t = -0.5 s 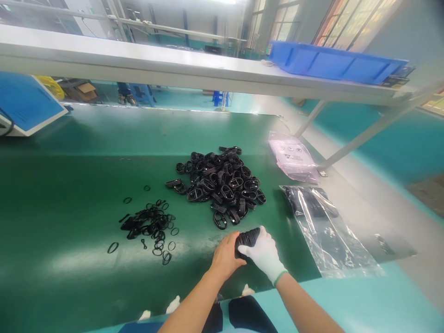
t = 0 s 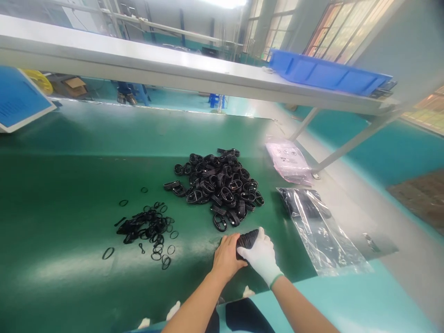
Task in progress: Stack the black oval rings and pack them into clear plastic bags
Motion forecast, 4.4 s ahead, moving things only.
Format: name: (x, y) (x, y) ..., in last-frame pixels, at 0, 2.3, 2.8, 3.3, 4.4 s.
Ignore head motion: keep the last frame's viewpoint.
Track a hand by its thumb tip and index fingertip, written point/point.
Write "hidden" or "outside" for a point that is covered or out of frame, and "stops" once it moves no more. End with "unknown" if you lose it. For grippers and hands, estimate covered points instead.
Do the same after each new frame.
clear plastic bag: (319, 231) (332, 217) (323, 219) (318, 221) (312, 223)
stack of black oval rings: (246, 243) hidden (326, 210) stops
left hand: (244, 266)/(240, 236) (351, 250)/(352, 253) (327, 220)/(337, 218) (323, 218)/(334, 217) (308, 222)/(299, 228)

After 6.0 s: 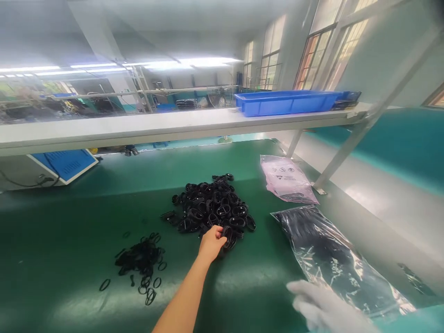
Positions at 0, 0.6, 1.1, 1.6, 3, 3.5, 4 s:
stack of black oval rings: (227, 235) (231, 263) (235, 268) (244, 263) hidden (211, 263) (215, 268)
left hand: (224, 239)/(225, 232) (225, 262)/(231, 255) (220, 261)/(224, 250) (222, 281)/(221, 251) unknown
right hand: (291, 296)/(282, 286) (235, 274)/(231, 251) (234, 280)/(233, 256) (241, 270)/(244, 259) unknown

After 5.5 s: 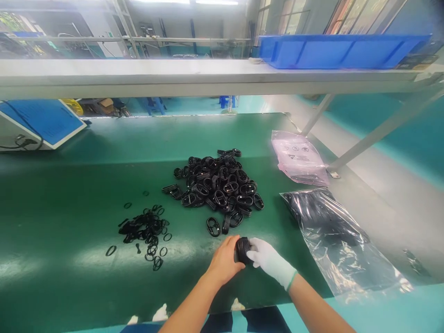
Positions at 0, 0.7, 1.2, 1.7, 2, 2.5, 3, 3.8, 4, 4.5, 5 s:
stack of black oval rings: (243, 251) (244, 249) (242, 251) (239, 251) (238, 251) (236, 252) (235, 251) (233, 252) (233, 255) (232, 253) (230, 253)
right hand: (247, 254)/(244, 247) (244, 253)/(244, 246) (245, 252)/(244, 245) (240, 254)/(244, 246) (238, 255)/(243, 246) (238, 254)/(243, 246) (233, 258)/(243, 247) (233, 257)/(244, 246) (233, 258)/(244, 247) (227, 256)/(251, 237) (231, 246)/(241, 241)

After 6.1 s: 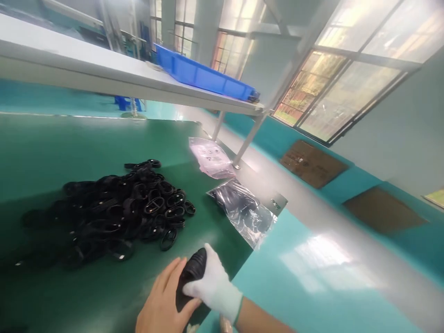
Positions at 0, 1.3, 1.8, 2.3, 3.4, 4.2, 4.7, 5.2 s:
stack of black oval rings: (192, 276) (250, 222) (242, 220) (246, 222) (238, 214) (239, 207) (233, 210) (231, 212)
right hand: (191, 292)/(210, 246) (259, 228)/(252, 205) (245, 225)/(251, 207) (246, 228)/(250, 208) (243, 218)/(247, 205) (248, 211)/(244, 209) (244, 210)/(243, 207) (242, 222)/(237, 222)

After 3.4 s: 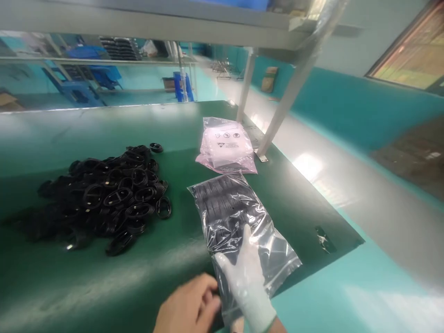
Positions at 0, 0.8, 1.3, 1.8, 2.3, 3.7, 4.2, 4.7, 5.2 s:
clear plastic bag: (241, 236) (242, 232) (240, 233) (239, 228) (238, 228) (244, 235) (240, 237) stops
stack of black oval rings: (229, 236) (236, 224) (227, 225) (222, 227) (222, 227) (222, 227) (222, 227) (222, 227) hidden
stack of black oval rings: hidden hidden hidden hidden hidden hidden (116, 264) outside (124, 274)
left hand: (216, 271)/(221, 272) (228, 217)/(231, 214) (226, 283)/(229, 306) (222, 280)/(226, 304) (219, 280)/(221, 301) (196, 245)/(195, 241) (111, 279)/(108, 286) (35, 317)/(65, 293) (81, 254)/(91, 250)
right hand: (226, 249)/(247, 227) (246, 236)/(243, 230) (238, 235)/(242, 227) (225, 254)/(218, 250) (215, 254)/(207, 247) (236, 280)/(232, 269) unknown

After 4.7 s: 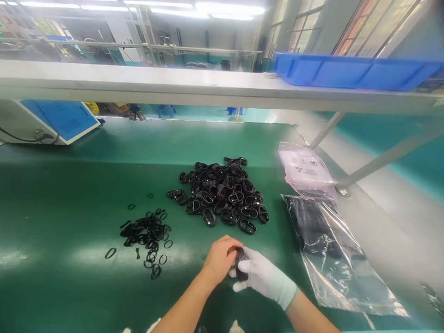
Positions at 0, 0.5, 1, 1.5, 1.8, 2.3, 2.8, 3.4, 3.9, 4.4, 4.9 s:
stack of black oval rings: (241, 264) (253, 248) (245, 255) (245, 253) (246, 253) (244, 254) (243, 255) stops
left hand: (232, 254)/(242, 246) (227, 225)/(230, 224) (245, 252)/(238, 255) (246, 250)/(239, 253) (245, 250)/(239, 253) (243, 252)/(237, 254) (232, 253)/(232, 245) (223, 246)/(222, 249) (238, 251)/(233, 256) (216, 232)/(215, 234) (212, 249)/(215, 248)
right hand: (244, 268)/(236, 253) (249, 254)/(250, 240) (245, 254)/(246, 243) (243, 252)/(247, 242) (244, 254)/(246, 243) (244, 253)/(247, 241) (243, 257)/(246, 242) (245, 259)/(246, 248) (244, 257)/(246, 248) (238, 259)/(246, 249) (239, 259)/(246, 249)

